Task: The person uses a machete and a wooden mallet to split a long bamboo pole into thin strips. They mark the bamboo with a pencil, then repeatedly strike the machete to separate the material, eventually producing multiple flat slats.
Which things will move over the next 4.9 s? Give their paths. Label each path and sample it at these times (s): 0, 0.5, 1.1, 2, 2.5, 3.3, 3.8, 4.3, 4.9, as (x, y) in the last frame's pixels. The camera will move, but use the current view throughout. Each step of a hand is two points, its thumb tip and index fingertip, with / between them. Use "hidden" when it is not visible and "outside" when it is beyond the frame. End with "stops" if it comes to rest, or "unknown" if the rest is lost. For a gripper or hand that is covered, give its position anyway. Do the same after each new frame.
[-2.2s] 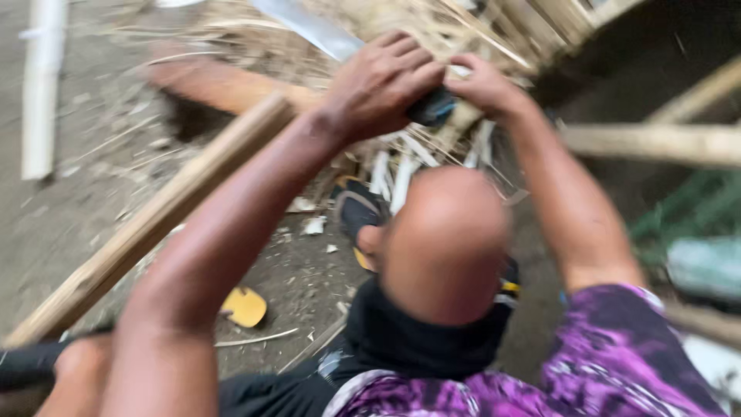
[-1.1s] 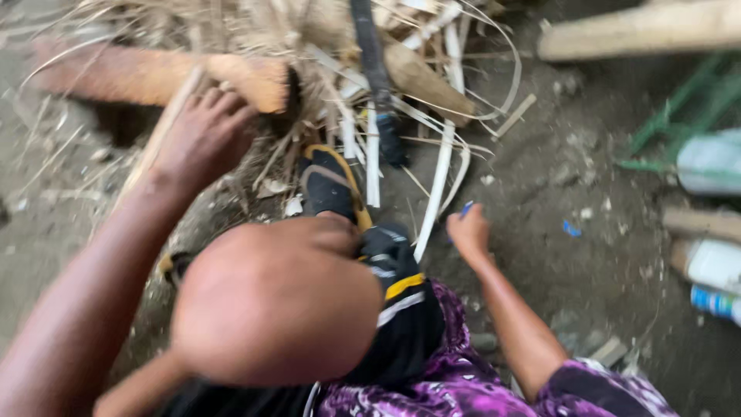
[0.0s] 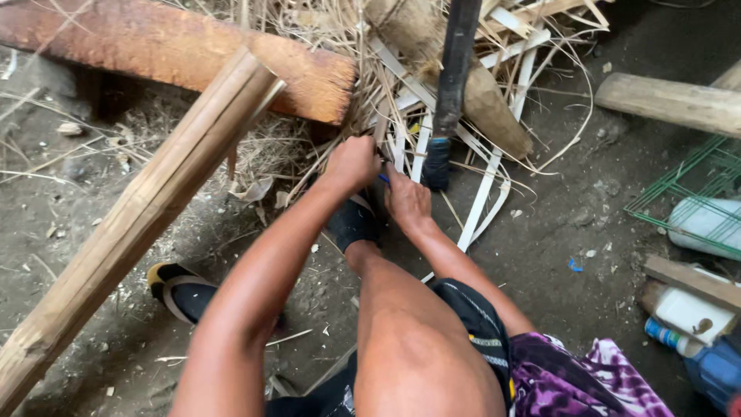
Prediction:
long bamboo pole: (122, 237) (122, 237) (122, 237) (94, 317) (80, 357) (113, 306) (84, 302) (71, 306) (80, 302)
blue pencil: (383, 178) (451, 189) (591, 211) (588, 181) (172, 130) (197, 92) (209, 124) (227, 138) (210, 119)
small yellow and black hand tool: hidden (410, 147) (524, 248) (705, 361) hidden hidden hidden hidden hidden
left hand: (371, 157)/(368, 155) (377, 183)/(382, 162) (488, 197)/(500, 186) (502, 137)/(510, 114) (218, 244)/(152, 217) (221, 227)/(211, 191) (210, 219)/(166, 184) (204, 221)/(162, 195) (205, 221)/(179, 203)
right hand: (390, 189)/(388, 169) (397, 184)/(396, 176) (571, 223)/(561, 220) (580, 192)/(549, 174) (191, 172)/(193, 172) (168, 107)/(160, 99) (189, 149)/(182, 138) (199, 152)/(205, 149) (188, 147)/(191, 142)

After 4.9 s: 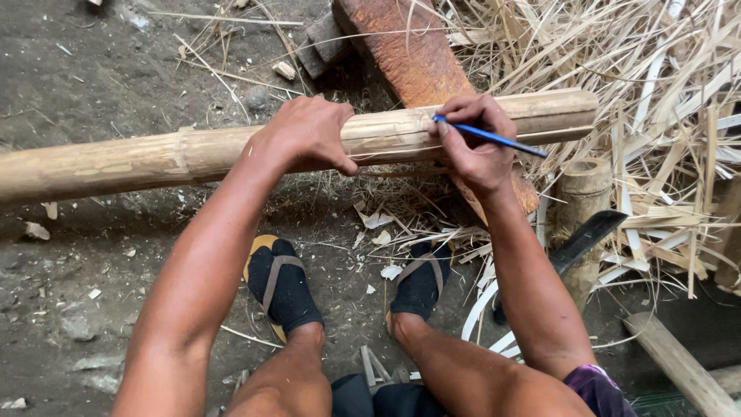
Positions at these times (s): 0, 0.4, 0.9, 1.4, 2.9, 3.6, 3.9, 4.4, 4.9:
long bamboo pole: (197, 156) (194, 156) (191, 154) (187, 146) (205, 148) (211, 147) (201, 139) (207, 138) (198, 131)
blue pencil: (489, 136) (474, 149) (483, 150) (490, 131) (503, 140) (514, 140) (523, 123) (500, 127) (509, 132)
left hand: (352, 178)/(335, 141) (348, 175)/(337, 141) (351, 163)/(334, 144) (350, 154)/(346, 121) (364, 164)/(348, 129) (362, 146)/(369, 83) (361, 157)/(351, 108) (356, 154)/(344, 106) (352, 149)/(348, 111)
right hand: (438, 131)/(447, 132) (430, 137)/(441, 138) (438, 142)/(449, 143) (441, 126)/(450, 128) (459, 119)/(463, 129) (471, 98)/(471, 108) (475, 98)/(480, 104) (459, 103)/(459, 109) (466, 108)/(468, 116)

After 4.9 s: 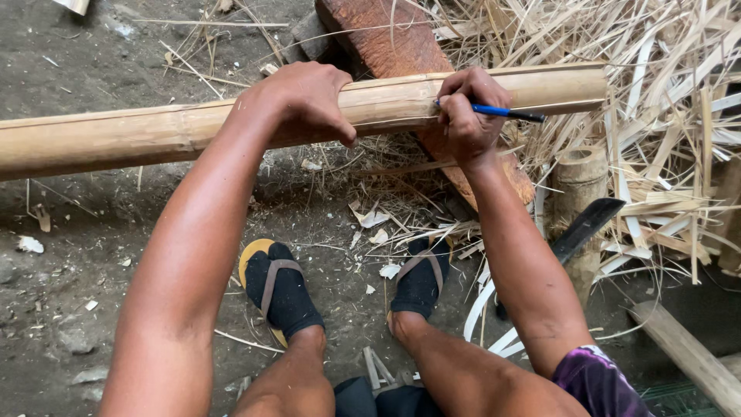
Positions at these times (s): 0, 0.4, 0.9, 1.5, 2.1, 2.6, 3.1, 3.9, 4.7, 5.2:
long bamboo pole: (191, 131) (189, 134) (213, 133) (217, 122) (211, 114) (232, 112) (432, 149) (472, 174) (194, 94) (199, 130)
blue pencil: (491, 110) (490, 112) (519, 81) (514, 73) (508, 84) (544, 141) (529, 317) outside stops
left hand: (345, 145)/(340, 109) (347, 143)/(343, 108) (361, 149)/(338, 103) (357, 145)/(345, 93) (351, 134)/(338, 81) (358, 131)/(349, 83) (378, 181)/(404, 133) (511, 255)/(527, 212) (206, 128)/(142, 65) (205, 157)/(185, 91)
right hand: (454, 97)/(457, 105) (452, 99)/(451, 106) (474, 64)/(479, 70) (470, 77)/(469, 85) (476, 76)/(474, 86) (492, 132)/(499, 136) (505, 306)/(504, 311) (522, 267)/(521, 255) (384, 110)/(392, 54) (388, 135)/(390, 77)

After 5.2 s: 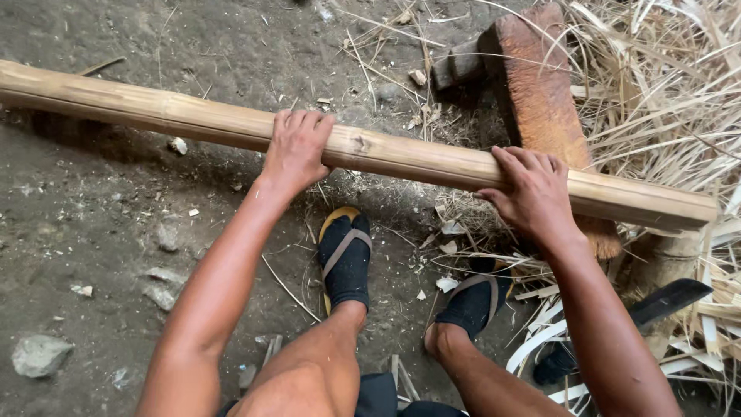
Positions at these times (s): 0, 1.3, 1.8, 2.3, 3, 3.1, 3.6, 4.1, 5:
machete with black and blue handle: (634, 316) (634, 316) (634, 316) (571, 305) (675, 266) (683, 256) outside outside (671, 194)
long bamboo pole: (342, 146) (348, 110) (390, 121) (418, 159) (425, 150) stops
wooden club mallet: (660, 278) (660, 278) (660, 278) (660, 278) (660, 278) (660, 278) (643, 309) outside outside
left hand: (322, 168)/(333, 116) (378, 141)/(380, 100) (400, 139)/(417, 107) (437, 182)/(451, 139) (574, 293)/(646, 291) (588, 310)/(657, 318) outside outside outside
right hand: (477, 194)/(495, 149) (495, 159)/(505, 115) (642, 291)/(653, 287) (539, 322)/(570, 333) (637, 288)/(627, 274) (645, 279)/(635, 262) (577, 344)/(624, 351) (630, 368)/(618, 349) outside

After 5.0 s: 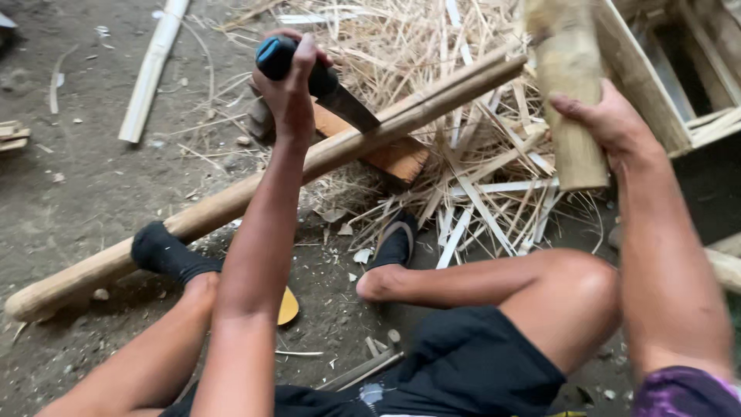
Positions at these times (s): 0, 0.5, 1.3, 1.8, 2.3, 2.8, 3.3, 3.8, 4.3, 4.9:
machete with black and blue handle: (333, 96) (297, 109) (202, 162) (177, 191) (145, 198) (171, 186) (224, 177) (198, 164) (168, 190) (166, 207)
wooden club mallet: (570, 81) (408, 152) (490, 116) (410, 138) (341, 163) (259, 247) (425, 147) (293, 197) (242, 231) (230, 239)
left hand: (313, 46)/(308, 42) (308, 67)/(300, 60) (146, 123)/(149, 117) (112, 188)/(112, 178) (131, 179)/(135, 170) (218, 162)/(207, 167) (177, 126)/(188, 124) (187, 84)/(186, 88) (86, 157)/(102, 165) (106, 143)/(125, 147)
right hand: (538, 98)/(545, 89) (419, 191)/(420, 178) (441, 155)/(448, 141) (409, 167)/(405, 167) (363, 197)/(369, 186) (285, 267)/(290, 233) (443, 179)/(446, 161) (333, 237)/(341, 225) (285, 246)/(290, 229) (271, 266)/(276, 250)

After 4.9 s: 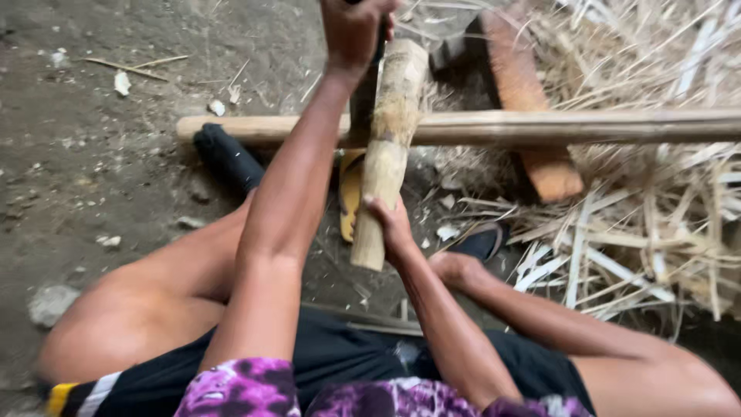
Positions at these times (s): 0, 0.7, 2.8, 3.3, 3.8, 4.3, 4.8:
machete with black and blue handle: (366, 83) (328, 82) hidden hidden hidden (725, 196) (582, 225)
long bamboo pole: (475, 127) (475, 127) (475, 127) (475, 127) (475, 127) (475, 127) (499, 173)
wooden club mallet: (388, 153) (408, 156) (221, 118) (218, 192) (552, 165) (652, 230) (650, 279)
left hand: outside/(372, 4) (334, 26)/(328, 31) unknown
right hand: (379, 197)/(383, 186) (399, 207)/(401, 202) (251, 171)/(253, 182) (244, 227)/(251, 228) (542, 196)/(517, 196) (610, 225)/(613, 232) (556, 240)/(568, 231)

